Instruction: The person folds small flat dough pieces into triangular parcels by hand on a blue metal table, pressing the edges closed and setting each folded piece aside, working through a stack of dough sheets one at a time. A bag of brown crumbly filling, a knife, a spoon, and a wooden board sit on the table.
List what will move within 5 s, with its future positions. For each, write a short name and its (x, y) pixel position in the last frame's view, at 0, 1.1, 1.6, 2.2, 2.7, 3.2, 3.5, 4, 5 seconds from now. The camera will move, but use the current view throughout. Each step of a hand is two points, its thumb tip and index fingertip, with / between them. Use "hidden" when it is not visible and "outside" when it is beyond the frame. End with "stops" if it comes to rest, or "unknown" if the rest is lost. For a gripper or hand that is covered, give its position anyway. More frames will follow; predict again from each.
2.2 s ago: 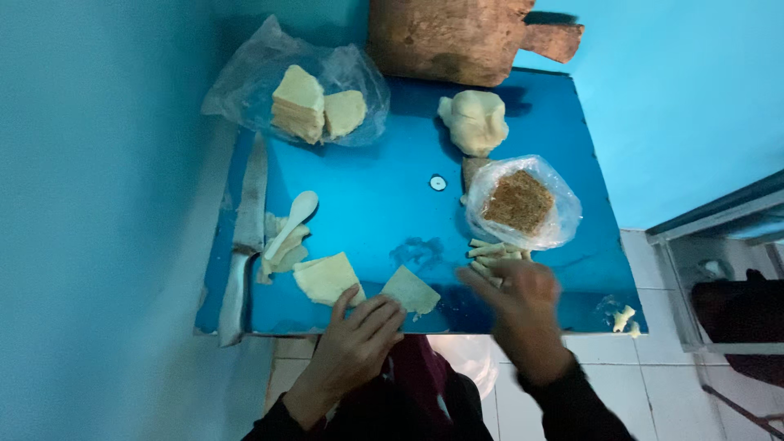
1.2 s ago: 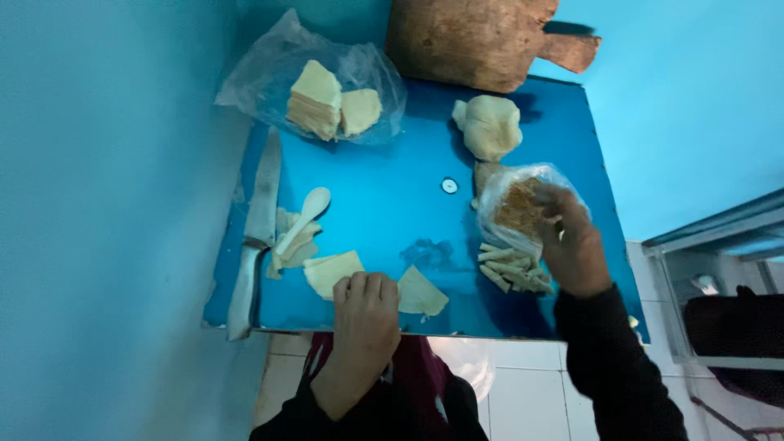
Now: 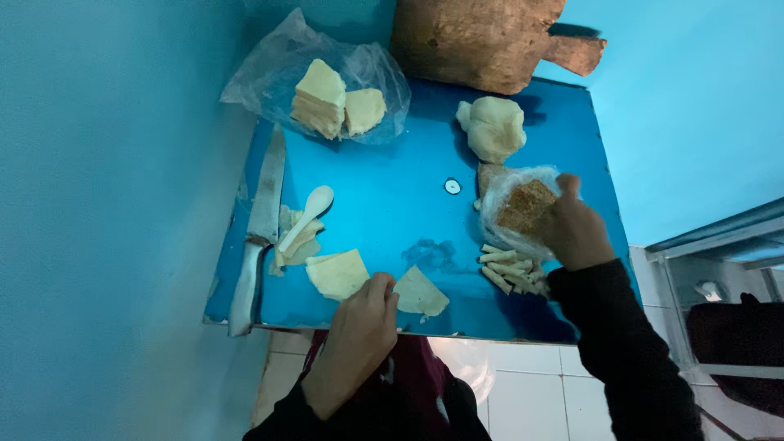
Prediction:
thin pale dough wrapper: (420, 293) (412, 295) (423, 292) (419, 286) (414, 282) (413, 283) (414, 279) (414, 272) (520, 251)
left hand: (397, 297)/(391, 291) (399, 300)/(392, 289) (400, 308)/(402, 296) (397, 306)/(410, 292) (408, 314)/(407, 301) (404, 287)/(397, 285) (391, 298)/(393, 291) (414, 305)/(401, 268) (328, 293)/(314, 262)
right hand: (544, 214)/(560, 180) (440, 299)/(425, 261) (449, 303)/(459, 252) (434, 322)/(432, 262) (433, 302)/(427, 259) (430, 289)/(431, 230) (425, 293)/(427, 253) (430, 299)/(430, 255) (346, 297)/(349, 249)

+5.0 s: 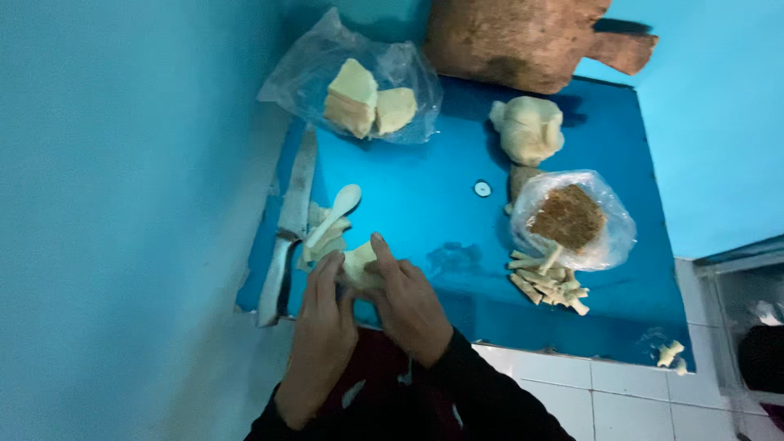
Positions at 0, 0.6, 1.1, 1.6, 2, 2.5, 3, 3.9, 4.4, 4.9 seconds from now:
thin pale dough wrapper: (360, 265) (361, 258) (439, 284) (441, 286) (447, 280) (450, 287) (451, 291) (452, 302) stops
left hand: (352, 290)/(340, 258) (360, 269)/(344, 244) (421, 326)/(435, 300) (431, 329)/(443, 306) (435, 336)/(445, 313) (454, 350)/(448, 311) (437, 316)/(443, 302) (426, 329)/(433, 306) (425, 325)/(433, 305) (415, 322)/(428, 305)
right hand: (369, 294)/(375, 247) (393, 257)/(410, 203) (463, 299)/(474, 238) (467, 286)/(483, 223) (475, 269)/(498, 214) (473, 292)/(483, 239) (467, 321)/(475, 276) (484, 310)/(448, 277) (471, 292)/(442, 263) (563, 233)/(575, 197)

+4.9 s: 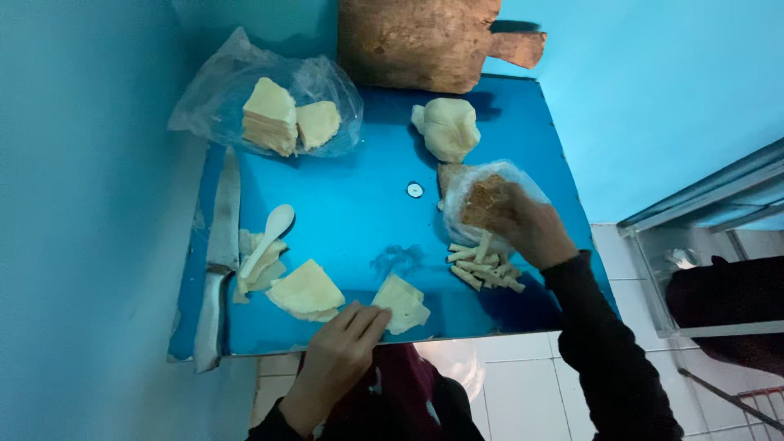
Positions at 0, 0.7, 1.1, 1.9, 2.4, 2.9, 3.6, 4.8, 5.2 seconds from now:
left hand: (374, 331)/(385, 312) (379, 329)/(377, 322) (382, 329)/(378, 321) (386, 326)/(382, 317) (396, 337)/(398, 319) (390, 312)/(393, 303) (387, 306)/(389, 311) (384, 307)/(382, 311) (388, 316)/(383, 305)
right hand: (499, 220)/(503, 184) (414, 289)/(415, 265) (429, 316)/(403, 290) (436, 321)/(421, 297) (433, 322)/(427, 294) (417, 311)/(404, 264) (413, 314)/(404, 271) (411, 305)/(401, 268) (434, 314)/(411, 287)

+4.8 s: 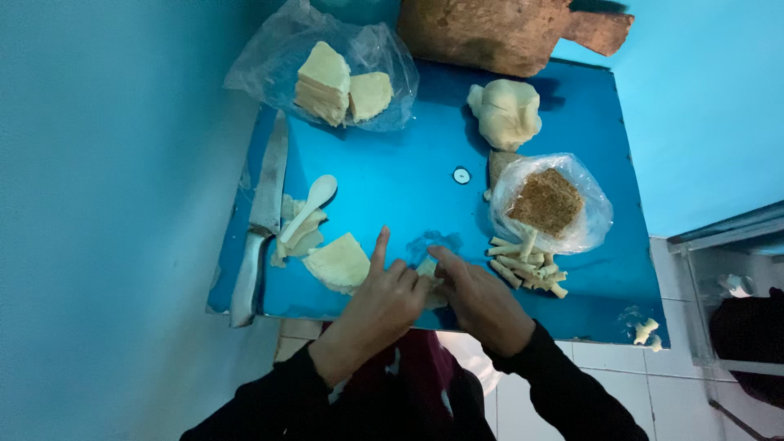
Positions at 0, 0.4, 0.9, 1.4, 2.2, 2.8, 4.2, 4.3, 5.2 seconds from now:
left hand: (412, 290)/(409, 293) (414, 299)/(411, 288) (431, 306)/(421, 249) (414, 324)/(407, 289) (409, 323)/(413, 298) (399, 327)/(408, 296) (409, 291)/(396, 288) (411, 289)/(399, 288) (415, 284)/(421, 281)
right hand: (439, 292)/(434, 253) (461, 304)/(442, 274) (462, 304)/(439, 256) (518, 254)/(539, 220) (460, 269)/(454, 247) (535, 218)/(525, 200) (451, 291)/(444, 255) (459, 288)/(458, 250) (443, 297)/(441, 252)

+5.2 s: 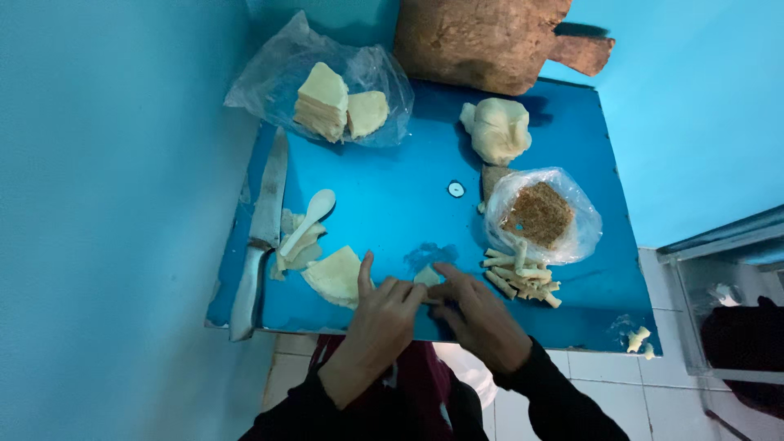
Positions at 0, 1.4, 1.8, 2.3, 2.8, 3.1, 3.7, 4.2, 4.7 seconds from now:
thin pale dough wrapper: (429, 284) (426, 276) (425, 271) (466, 258) hidden hidden hidden hidden hidden
thin pale dough wrapper: (336, 273) (336, 273) (336, 273) (336, 273) (347, 274) (333, 266) (331, 267) (459, 212) (429, 293)
left hand: (411, 297)/(418, 293) (405, 282)/(410, 274) (421, 301)/(412, 263) (357, 288)/(347, 254) (348, 300)/(325, 265) (339, 296)/(316, 269) (341, 296)/(336, 281) (342, 298)/(351, 276) (407, 326)/(416, 305)
right hand: (439, 309)/(437, 264) (438, 285)/(438, 242) (450, 300)/(440, 261) (463, 266)/(476, 232) (379, 291)/(375, 246) (353, 279)/(353, 235) (356, 279)/(357, 236) (482, 211)/(497, 187) (463, 295)/(442, 265)

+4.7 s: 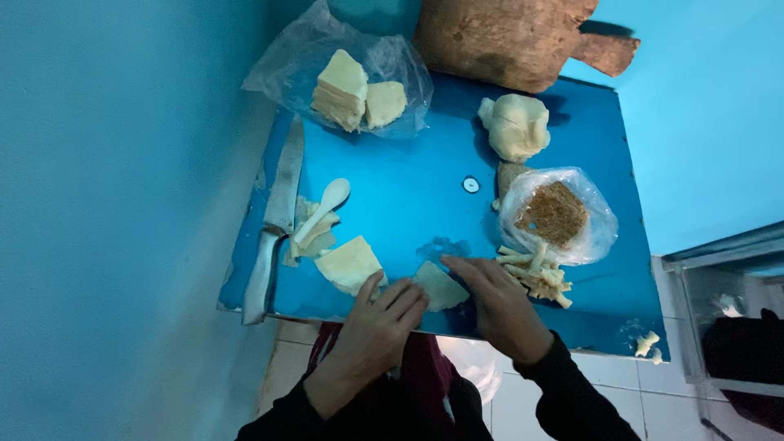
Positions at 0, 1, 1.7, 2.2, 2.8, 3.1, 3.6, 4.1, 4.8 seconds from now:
left hand: (413, 319)/(423, 299) (402, 313)/(411, 295) (413, 301)/(404, 294) (411, 292)/(405, 292) (405, 302)/(417, 290) (405, 307)/(406, 291) (417, 294)/(417, 294) (405, 299)/(421, 286) (420, 298)/(422, 292)
right hand: (470, 291)/(451, 260) (537, 215)/(550, 191) (445, 295)/(450, 271) (460, 303)/(449, 272) (469, 304)/(465, 262) (462, 301)/(461, 260) (451, 308)/(450, 269) (450, 307)/(448, 269) (439, 320)/(442, 270)

